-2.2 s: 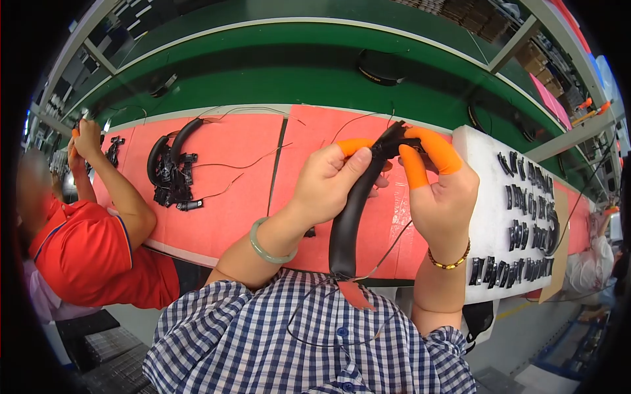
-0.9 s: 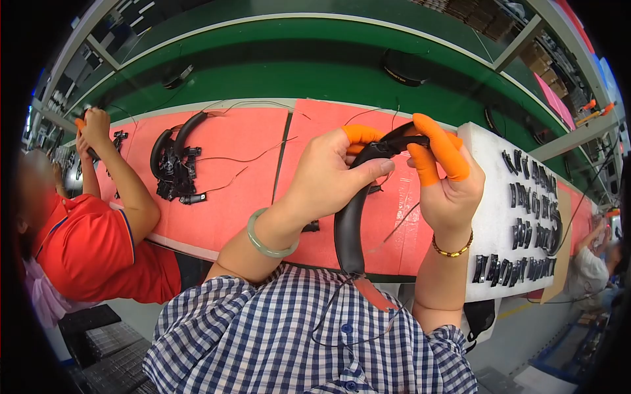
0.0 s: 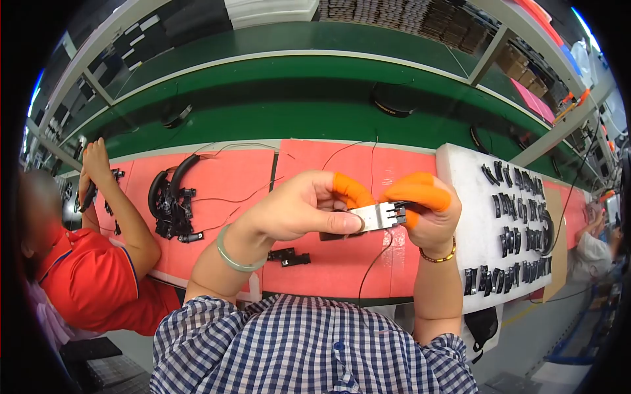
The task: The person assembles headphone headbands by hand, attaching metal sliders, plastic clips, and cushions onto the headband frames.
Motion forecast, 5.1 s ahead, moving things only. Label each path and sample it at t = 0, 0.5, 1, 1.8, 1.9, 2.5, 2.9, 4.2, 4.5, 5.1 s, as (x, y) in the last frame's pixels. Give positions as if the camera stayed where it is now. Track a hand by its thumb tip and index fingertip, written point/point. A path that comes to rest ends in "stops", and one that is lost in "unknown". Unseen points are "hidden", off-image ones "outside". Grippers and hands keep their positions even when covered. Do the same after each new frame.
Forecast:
black padded headband with metal sliders: (333, 229) (333, 192) (332, 183) (338, 160) (312, 198) (278, 197) (323, 215) (315, 224) (318, 223) (318, 236)
black plastic clip: (394, 213) (393, 188) (389, 196) (398, 212) (392, 231) (362, 206) (381, 239) (353, 240) (359, 244) (371, 282)
black plastic clip: hidden hidden hidden hidden hidden hidden (401, 166) (355, 197) (359, 192) (361, 207)
left hand: (359, 226)/(368, 206) (362, 208)/(356, 194) (369, 213)/(363, 201) (299, 152)/(303, 103) (304, 132)/(327, 123) (257, 161)/(267, 105) (344, 196)/(344, 153) (339, 191)/(337, 172) stops
right hand: (384, 211)/(389, 196) (392, 205)/(402, 162) (382, 209)/(381, 200) (411, 218)/(407, 205) (382, 246)/(382, 231) (494, 206)/(501, 204) (410, 184)/(405, 162) (368, 194)/(364, 192) (370, 194)/(365, 189) (350, 229)/(369, 194)

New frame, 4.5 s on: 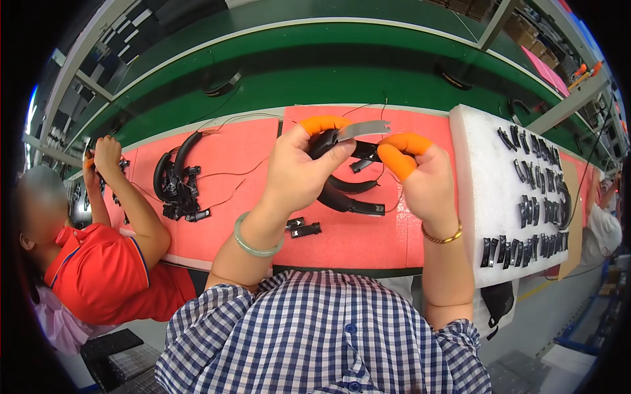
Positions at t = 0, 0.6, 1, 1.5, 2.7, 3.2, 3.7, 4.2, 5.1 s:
black padded headband with metal sliders: (322, 187) (321, 201) (320, 191) (317, 192) (330, 202) (328, 200) (325, 205) (321, 195) (323, 197)
black plastic clip: (369, 209) (383, 251) (388, 239) (386, 240) (311, 273) (332, 267) (350, 267) (306, 255) (304, 269)
black plastic clip: (367, 151) (369, 166) (365, 147) (355, 147) (388, 136) (373, 132) (360, 145) (367, 115) (364, 123)
left hand: (348, 151)/(346, 129) (341, 148)/(344, 131) (340, 138)/(341, 127) (331, 133)/(335, 123) (343, 141)/(356, 135) (345, 148)/(338, 122) (336, 145)/(338, 132) (336, 138)/(334, 128) (333, 138)/(331, 127)
right hand: (379, 153)/(374, 148) (358, 193)/(377, 152) (371, 153)/(386, 132) (360, 155)/(363, 134) (382, 145)/(386, 130) (369, 138)/(370, 127) (367, 154)/(372, 141) (364, 121)/(366, 113) (357, 128)/(359, 118)

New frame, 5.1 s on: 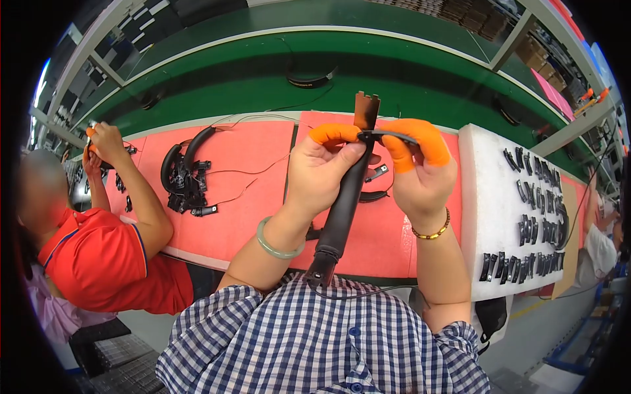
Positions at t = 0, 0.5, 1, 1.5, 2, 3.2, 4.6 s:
black padded headband with metal sliders: (345, 202) (344, 202) (335, 207) (332, 205) (330, 206) (322, 219) (334, 214)
black plastic clip: (320, 271) (317, 266) (259, 238) (266, 248) (261, 239) (349, 290) (290, 283)
black plastic clip: (392, 136) (386, 124) (381, 132) (384, 127) (367, 128) (380, 155) (387, 144)
left hand: (360, 147)/(358, 137) (356, 153)/(355, 144) (354, 151)/(354, 146) (353, 155)/(354, 149) (354, 156)/(356, 151) (361, 167)/(354, 147) (362, 166)/(370, 155)
right hand: (385, 140)/(388, 131) (377, 130)/(382, 124) (384, 133)/(385, 125) (379, 128)/(381, 125) (378, 132)/(379, 122) (390, 158)/(394, 153) (386, 150)/(379, 126)

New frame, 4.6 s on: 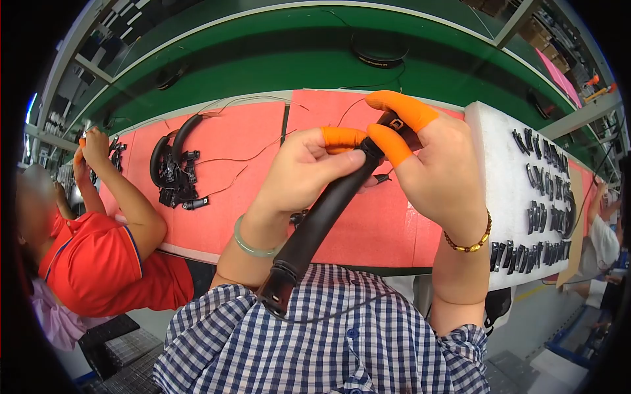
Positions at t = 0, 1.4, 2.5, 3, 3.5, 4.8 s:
black padded headband with metal sliders: (325, 210) (354, 168) (372, 204) (374, 202) (352, 158) (274, 157)
black plastic clip: (278, 292) (387, 128) hidden hidden (370, 109) (293, 223)
black plastic clip: (387, 126) (418, 146) (408, 137) (407, 141) (391, 161) (345, 82)
left hand: (358, 152)/(367, 138) (381, 168)/(376, 164) (380, 193)/(391, 168) (381, 190)/(389, 169) (375, 196)/(375, 174) (310, 107)/(305, 79)
right hand: (386, 132)/(376, 104) (406, 160)/(410, 135) (400, 138)/(395, 144) (393, 147)/(391, 149) (380, 176)/(387, 168) (330, 92)/(330, 74)

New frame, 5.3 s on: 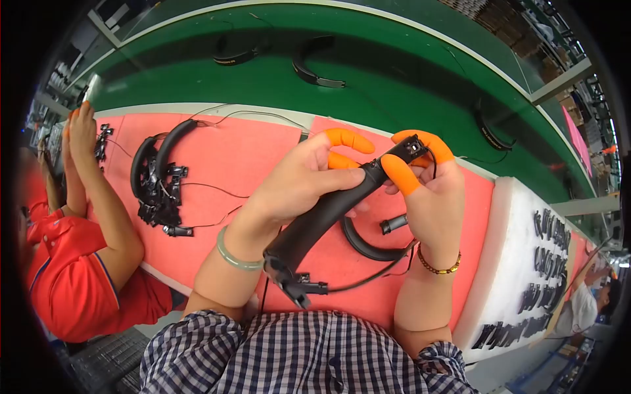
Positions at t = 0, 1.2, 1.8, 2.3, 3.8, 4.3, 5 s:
black padded headband with metal sliders: (320, 217) (279, 239) (284, 190) (112, 147) (96, 146) (92, 138) (95, 137)
black plastic clip: (288, 286) (177, 214) (167, 135) (82, 173) (61, 133) (58, 141) (59, 134)
black plastic clip: (404, 152) (387, 161) (486, 169) outside (93, 67) (91, 55) (99, 56)
left hand: (359, 177)/(364, 150) (351, 191)/(372, 172) (163, 237)/(240, 94) (101, 176)/(81, 145) (78, 148)/(83, 114) (77, 142)/(79, 118) (79, 140)/(81, 113)
right hand: (388, 162)/(397, 140) (392, 204)/(403, 143) (438, 186)/(483, 136) (164, 105)/(201, 3) (71, 156)/(67, 85) (82, 214)/(76, 208) (48, 233)/(34, 197)

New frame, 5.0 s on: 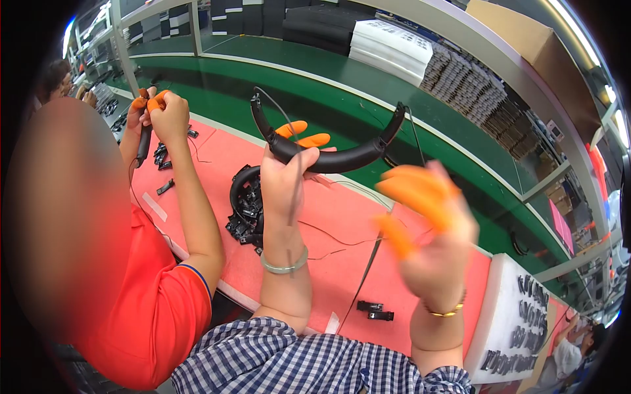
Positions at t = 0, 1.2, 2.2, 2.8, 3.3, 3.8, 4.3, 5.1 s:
black padded headband with wires: hidden hidden hidden (433, 303) (447, 290) (419, 279) (388, 277) (473, 293)
black plastic clip: hidden hidden hidden (536, 291) (530, 289) (516, 293) stops
black headband with bare metal ends: (519, 245) (519, 245) (519, 245) (519, 245) (519, 245) (519, 245) (544, 248) (466, 244)
left hand: (314, 151)/(305, 125) (326, 156)/(328, 133) (418, 201)/(415, 194) (430, 314)/(439, 299) (453, 294)/(457, 282) (432, 297)/(438, 288) (419, 296)/(426, 288) (496, 261)/(497, 248)
right hand: (382, 217)/(396, 186) (567, 280)/(521, 119) (559, 349)/(566, 295) (517, 327)/(521, 322) (527, 296)/(526, 293) (518, 298)/(516, 297) (529, 258)/(532, 254) (488, 295)/(491, 284)

